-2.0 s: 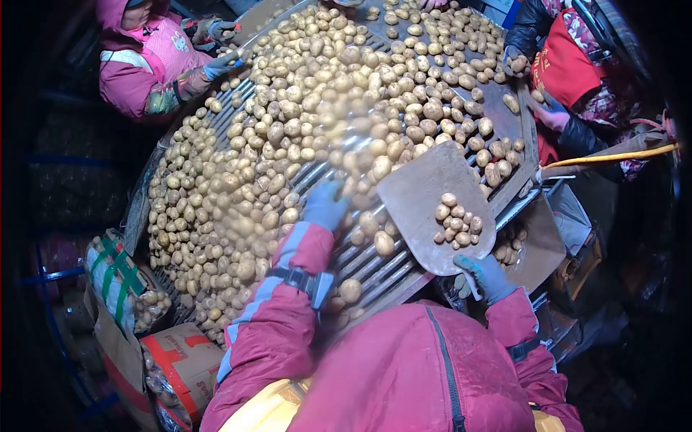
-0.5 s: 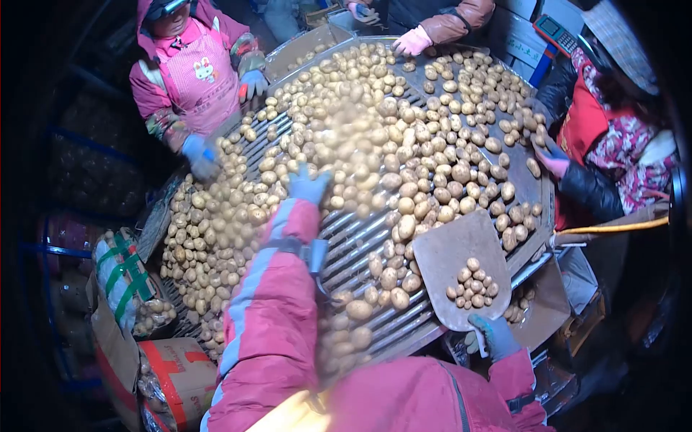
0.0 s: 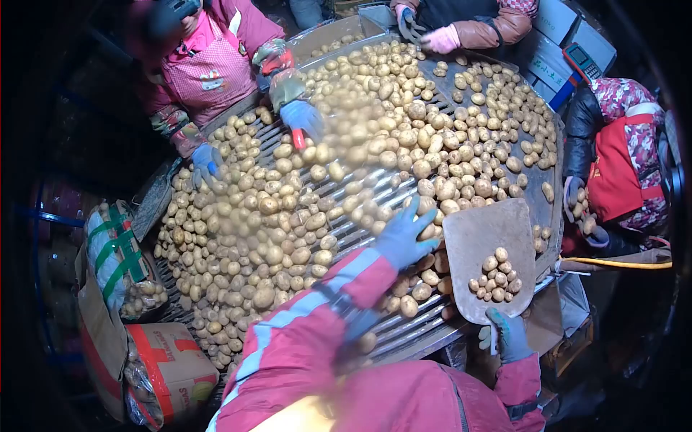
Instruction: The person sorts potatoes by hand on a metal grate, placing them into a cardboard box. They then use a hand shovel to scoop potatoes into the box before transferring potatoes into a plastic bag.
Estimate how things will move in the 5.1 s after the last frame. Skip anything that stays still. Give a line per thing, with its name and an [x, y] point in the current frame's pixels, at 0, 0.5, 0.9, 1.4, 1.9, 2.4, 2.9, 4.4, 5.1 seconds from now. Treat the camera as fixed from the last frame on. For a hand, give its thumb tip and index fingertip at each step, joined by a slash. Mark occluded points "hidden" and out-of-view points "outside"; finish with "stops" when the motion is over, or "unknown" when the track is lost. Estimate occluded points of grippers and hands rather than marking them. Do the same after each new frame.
metal hand shovel: [490, 261] [475, 265] [478, 275] [477, 287] [463, 299] [449, 291] [454, 272] [461, 276] [428, 275]
heap of small potatoes: [495, 278] [483, 280] [486, 290] [485, 303] [473, 316] [456, 306] [461, 287] [467, 291] [435, 288]
left hand: [434, 243]/[436, 212] [370, 225]/[360, 202] [402, 184]/[410, 172] [410, 193]/[409, 173] [394, 192]/[393, 188] [334, 208]/[320, 184] [390, 301]/[389, 284] [317, 214]/[321, 212] [284, 407]/[280, 401]
right hand: [492, 312]/[486, 321] [481, 313]/[476, 324] [482, 323]/[477, 330] [480, 337]/[477, 334] [473, 347]/[468, 352] [464, 337]/[460, 344] [468, 321]/[464, 331] [473, 325]/[468, 333] [449, 320]/[445, 326]

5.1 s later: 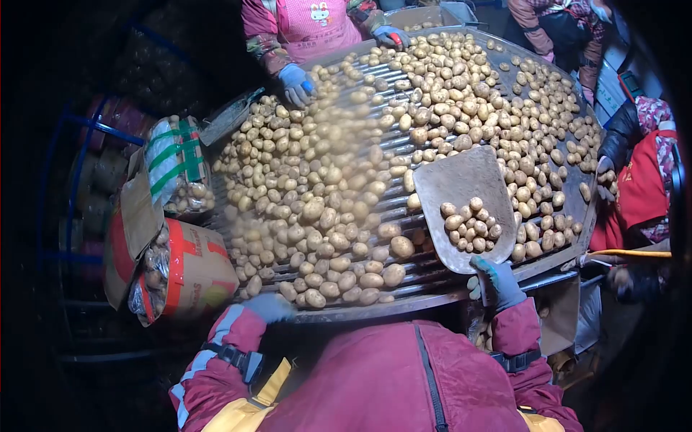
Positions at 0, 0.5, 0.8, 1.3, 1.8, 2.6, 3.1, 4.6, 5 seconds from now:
metal hand shovel: [466, 212] [484, 235] [484, 228] [474, 221] [464, 228] [463, 211] [464, 208] [456, 208] [461, 213]
heap of small potatoes: [470, 226] [488, 251] [486, 243] [478, 235] [469, 242] [467, 224] [466, 222] [459, 222] [463, 226]
left hand: [294, 319]/[292, 315] [384, 170]/[386, 161] [390, 170]/[390, 166] [391, 154]/[396, 145] [420, 170]/[420, 164] [394, 209]/[391, 192] [363, 178]/[358, 173] [345, 154]/[350, 159] [353, 168]/[353, 161]
right hand: [478, 260]/[472, 268] [488, 285]/[484, 290] [487, 275]/[481, 284] [482, 265]/[478, 272] [475, 273]/[472, 282] [475, 257]/[471, 266] [474, 254]/[470, 263] [468, 254]/[464, 258] [470, 261]/[466, 263]

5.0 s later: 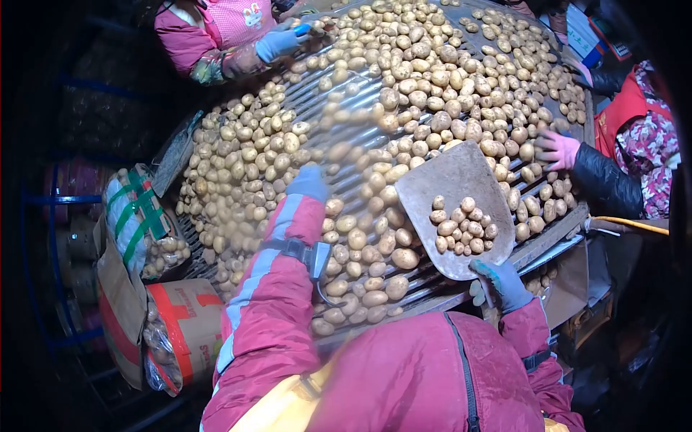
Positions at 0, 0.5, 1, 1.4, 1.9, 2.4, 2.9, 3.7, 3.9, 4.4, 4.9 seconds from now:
metal hand shovel: [457, 213] [454, 214] [449, 228] [479, 229] [505, 250] [498, 260] [468, 266] [451, 268] [445, 266] [425, 267] [443, 270]
heap of small potatoes: [463, 228] [460, 231] [453, 243] [483, 242] [507, 261] [500, 273] [470, 278] [454, 280] [447, 279] [429, 280] [445, 285]
left hand: [322, 180]/[319, 170] [343, 167]/[334, 159] [396, 205]/[393, 177] [354, 256]/[337, 229] [353, 280]/[332, 254] [428, 271]/[424, 238] [308, 270]/[301, 255] [374, 308]/[371, 288] [383, 303]/[381, 287] [352, 276]/[337, 255] [343, 228]/[330, 205]
right hand: [477, 268]/[473, 267] [475, 265]/[471, 271] [470, 276]/[467, 281] [494, 278]/[489, 287] [514, 297]/[506, 306] [507, 308]/[501, 317] [478, 317]/[472, 321] [459, 317]/[455, 319] [455, 316]/[451, 318] [439, 318]/[436, 321] [450, 325]/[448, 322]

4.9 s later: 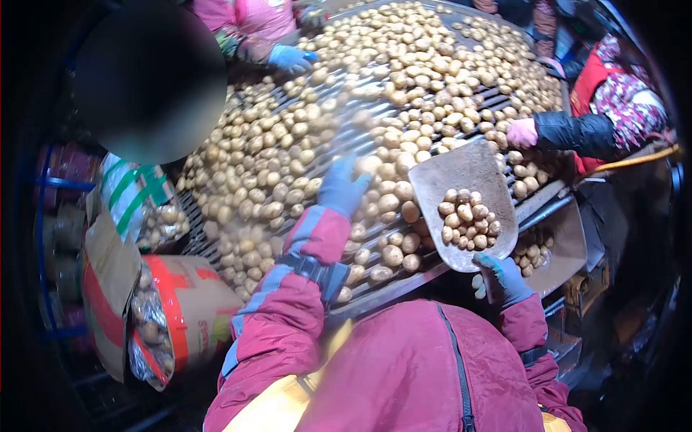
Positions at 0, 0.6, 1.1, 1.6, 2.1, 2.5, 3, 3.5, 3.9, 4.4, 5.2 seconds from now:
metal hand shovel: [465, 206] [468, 246] [488, 236] [488, 217] [487, 216] [485, 216] [486, 216] [485, 223] [485, 223] [489, 226] [452, 201]
heap of small potatoes: [468, 220] [469, 261] [491, 248] [489, 228] [488, 228] [487, 229] [487, 229] [486, 238] [487, 238] [488, 238] [455, 212]
large potato: [369, 166] [443, 164] hidden hidden hidden hidden hidden hidden hidden hidden hidden
pair of large potatoes: hidden hidden hidden hidden [408, 152] [384, 182] [405, 180] [394, 194] [408, 181] [542, 243] hidden
left hand: [367, 176]/[354, 156] [441, 137]/[454, 153] [355, 189]/[345, 179] [393, 262]/[376, 230] [427, 167]/[417, 147] [387, 182]/[396, 166] [420, 194]/[420, 184] [412, 180]/[415, 184] [420, 159]/[440, 172] [515, 175]/[508, 155] [362, 232]/[360, 211]
right hand: [479, 258]/[475, 260] [480, 296]/[474, 302] [499, 280]/[494, 287] [495, 261]/[489, 266] [490, 262]/[487, 269] [491, 261]/[486, 270] [490, 262]/[485, 272] [491, 270]/[485, 277] [492, 271]/[487, 282] [491, 269]/[485, 279] [465, 247]/[460, 255]

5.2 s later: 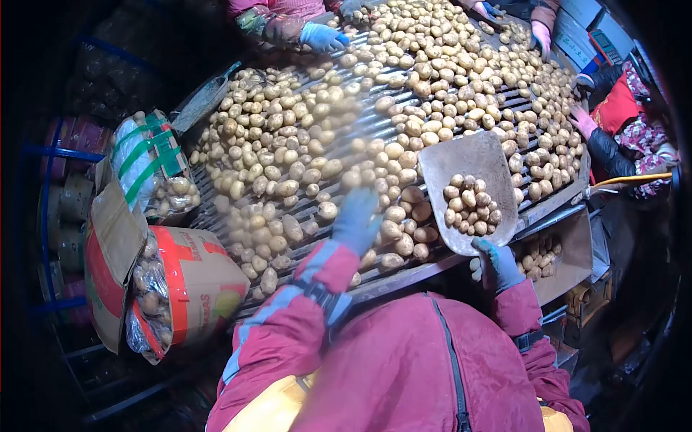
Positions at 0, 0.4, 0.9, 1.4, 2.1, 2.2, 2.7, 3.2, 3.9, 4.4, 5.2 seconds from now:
metal hand shovel: [469, 193] [459, 194] [452, 190] [451, 197] [444, 206] [447, 208] [456, 219] [468, 232] [469, 229] [467, 202] [438, 190]
heap of small potatoes: [471, 205] [462, 207] [455, 202] [455, 211] [447, 220] [449, 223] [456, 233] [465, 242] [465, 239] [468, 215] [437, 201]
left hand: [378, 216]/[378, 195] [319, 173]/[303, 154] [346, 188]/[345, 180] [360, 164]/[359, 165] [360, 158]/[358, 150] [359, 160]/[360, 148] [361, 161]/[370, 148] [402, 132]/[400, 125] [483, 189]/[484, 180] [298, 202]/[281, 191] [397, 205]/[399, 183]
right hand: [478, 240]/[473, 249] [470, 240]/[465, 249] [462, 238]/[459, 243] [463, 244]/[461, 250] [463, 254]/[460, 261] [464, 254]/[462, 261] [469, 267]/[466, 278] [477, 276]/[469, 294] [481, 274]/[472, 288] [477, 250]/[473, 259] [451, 229]/[438, 242]

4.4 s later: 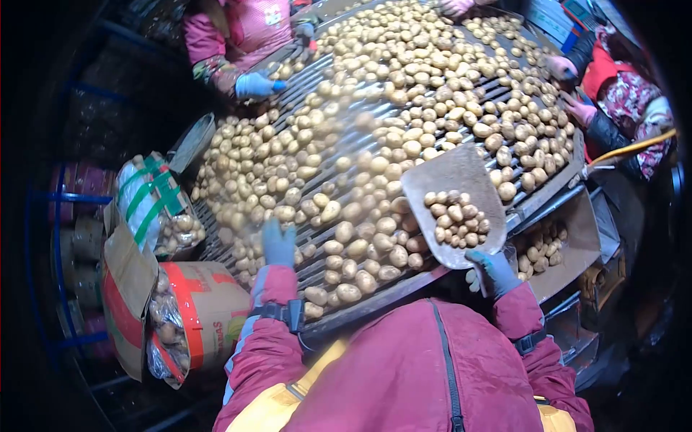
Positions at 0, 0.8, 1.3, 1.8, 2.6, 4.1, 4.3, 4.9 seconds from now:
metal hand shovel: [454, 206] [423, 199] [429, 205] [429, 205] [429, 205] [429, 205] [429, 205] hidden
heap of small potatoes: [457, 219] [424, 210] [423, 207] [423, 207] hidden hidden hidden hidden
left hand: [294, 228]/[277, 219] [380, 221]/[379, 199] [500, 262]/[510, 242] [542, 314]/[554, 296] [537, 300]/[536, 293] stops
right hand: [469, 253]/[467, 262] [440, 236]/[430, 250] [496, 296]/[482, 289] [540, 360]/[530, 357] [558, 325]/[550, 328] [544, 322]/[540, 325] [544, 321]/[540, 325] [546, 316]/[545, 316]

